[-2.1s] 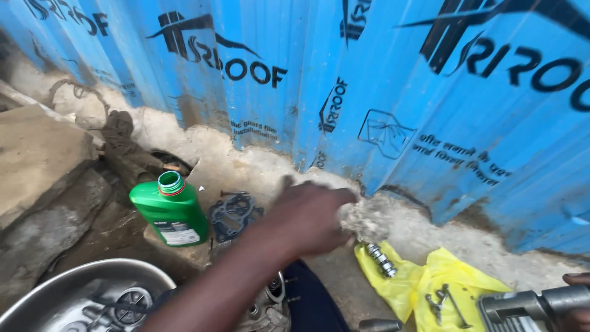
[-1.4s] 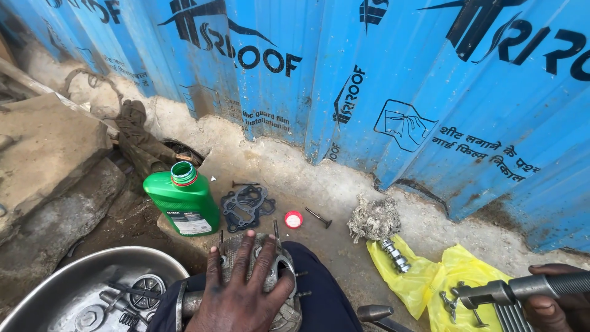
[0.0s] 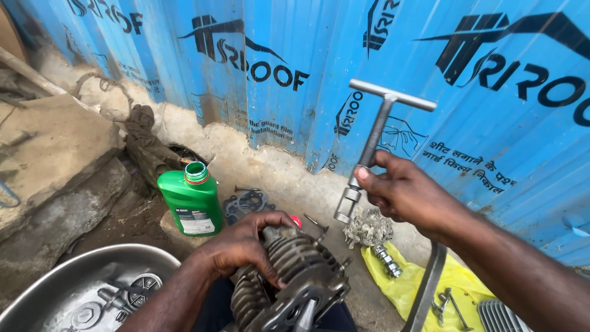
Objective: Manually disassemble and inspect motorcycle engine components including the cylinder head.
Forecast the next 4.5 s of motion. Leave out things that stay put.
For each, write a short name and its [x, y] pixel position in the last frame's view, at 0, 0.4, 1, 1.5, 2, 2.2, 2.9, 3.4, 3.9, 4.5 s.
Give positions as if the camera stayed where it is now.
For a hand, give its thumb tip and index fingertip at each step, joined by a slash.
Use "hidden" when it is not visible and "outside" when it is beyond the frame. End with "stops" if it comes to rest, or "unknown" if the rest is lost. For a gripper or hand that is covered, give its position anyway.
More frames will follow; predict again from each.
finned metal cylinder head: [288, 281] [292, 280] [285, 263] [275, 270] [270, 279] [271, 279] [268, 276] [269, 275] [266, 276] [263, 278]
T-handle valve spring compressor: [361, 175] [339, 180] [344, 208] [345, 231] [342, 241] [338, 241] [336, 226] [333, 228] [329, 230] [326, 236]
left hand: [277, 281]/[297, 232] [279, 301]/[304, 245] [274, 281]/[308, 261] [291, 299]/[298, 281] [289, 296]/[295, 278] [288, 296]/[297, 276] [287, 293]/[296, 269] [278, 305]/[297, 243] [278, 289]/[294, 239] [274, 291]/[292, 237]
right hand: [356, 172]/[357, 182] [337, 178]/[339, 187] [339, 221]/[339, 204] [362, 225]/[347, 181] [369, 228]/[365, 184] [342, 221]/[362, 168] [358, 209]/[355, 177] [356, 218]/[355, 178] [350, 220]/[345, 186] [351, 213]/[354, 189]

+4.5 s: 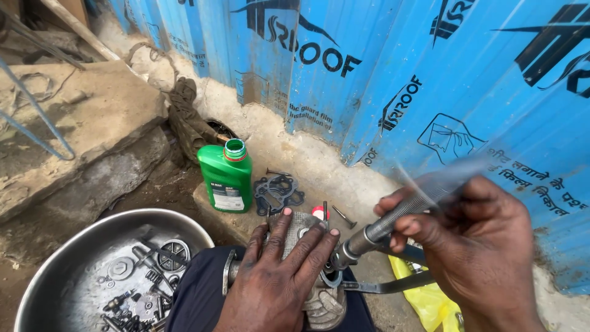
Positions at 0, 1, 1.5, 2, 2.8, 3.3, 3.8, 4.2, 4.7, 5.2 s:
T-handle valve spring compressor: [373, 236] [371, 236] [368, 237] [364, 232] [363, 233] [363, 230] [363, 238] [355, 235] stops
right hand: [406, 215]/[411, 190] [393, 215]/[409, 196] [382, 219]/[400, 184] [394, 222]/[405, 181] [398, 212]/[404, 183] [402, 215]/[404, 189] [394, 228]/[397, 198] [401, 221]/[394, 191] [400, 205]/[395, 179] [424, 200]/[441, 146]

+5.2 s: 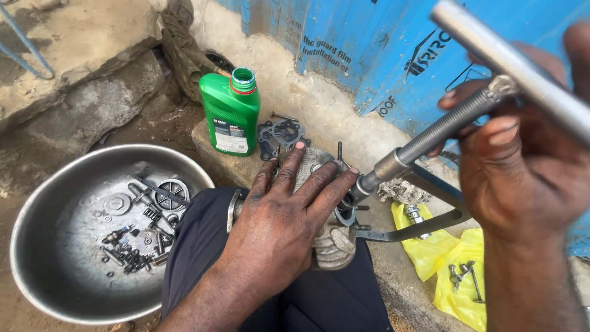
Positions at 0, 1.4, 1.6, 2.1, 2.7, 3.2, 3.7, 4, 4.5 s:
T-handle valve spring compressor: [395, 163] [401, 184] [407, 180] [402, 181] [408, 179] [405, 188] [398, 183] [399, 185] [394, 199]
left hand: [306, 222]/[350, 169] [359, 229]/[358, 182] [361, 224]/[356, 185] [355, 217]/[353, 181] [357, 217]/[354, 185] [357, 220]/[356, 190] [360, 217]/[354, 187] [368, 216]/[355, 190] [362, 216]/[355, 199]
right hand: [501, 122]/[541, 49] [509, 152]/[479, 106] [520, 149]/[481, 111] [533, 144]/[503, 101] [528, 170]/[482, 115] [508, 166]/[481, 111] [513, 164]/[492, 115] [518, 154]/[478, 119] [504, 148]/[473, 108]

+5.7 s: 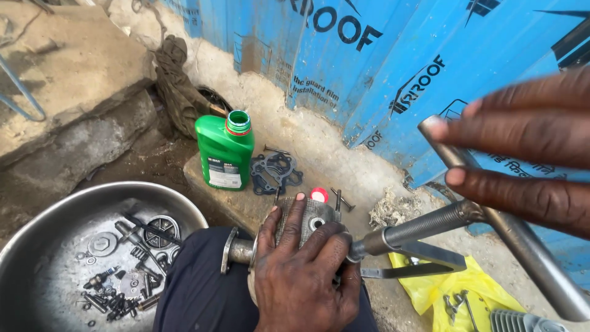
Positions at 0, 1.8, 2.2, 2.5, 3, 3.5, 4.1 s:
finned metal cylinder head: [301, 251] [294, 252] [289, 256] [292, 252] stops
T-handle valve spring compressor: [383, 240] hidden hidden [383, 220] [375, 230] [378, 233] [384, 232]
left hand: [348, 265]/[345, 247] [338, 256]/[333, 244] [332, 256]/[329, 245] [334, 260]/[332, 249] [335, 264]/[334, 247] [355, 276]/[337, 247] [348, 263]/[339, 243]

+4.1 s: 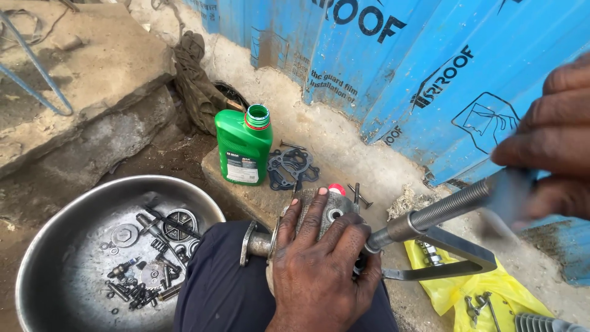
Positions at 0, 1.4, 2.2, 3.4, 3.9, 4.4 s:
left hand: [372, 255]/[363, 235] [371, 258]/[363, 238] [370, 255]/[360, 237] [365, 256]/[355, 241] [363, 255]/[354, 241] [357, 255]/[355, 235]
right hand: [520, 217]/[500, 159] [477, 159]/[521, 161] [474, 149]/[507, 142] [508, 188]/[477, 126] [527, 216]/[467, 146] [518, 225]/[466, 151]

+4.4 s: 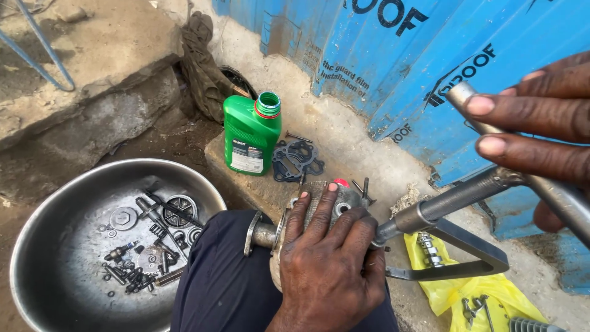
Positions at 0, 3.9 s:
T-handle valve spring compressor: [417, 217] [427, 226]
left hand: [372, 249]/[370, 229] [370, 312]/[384, 229]
right hand: [541, 226]/[494, 148] [544, 293]/[557, 271]

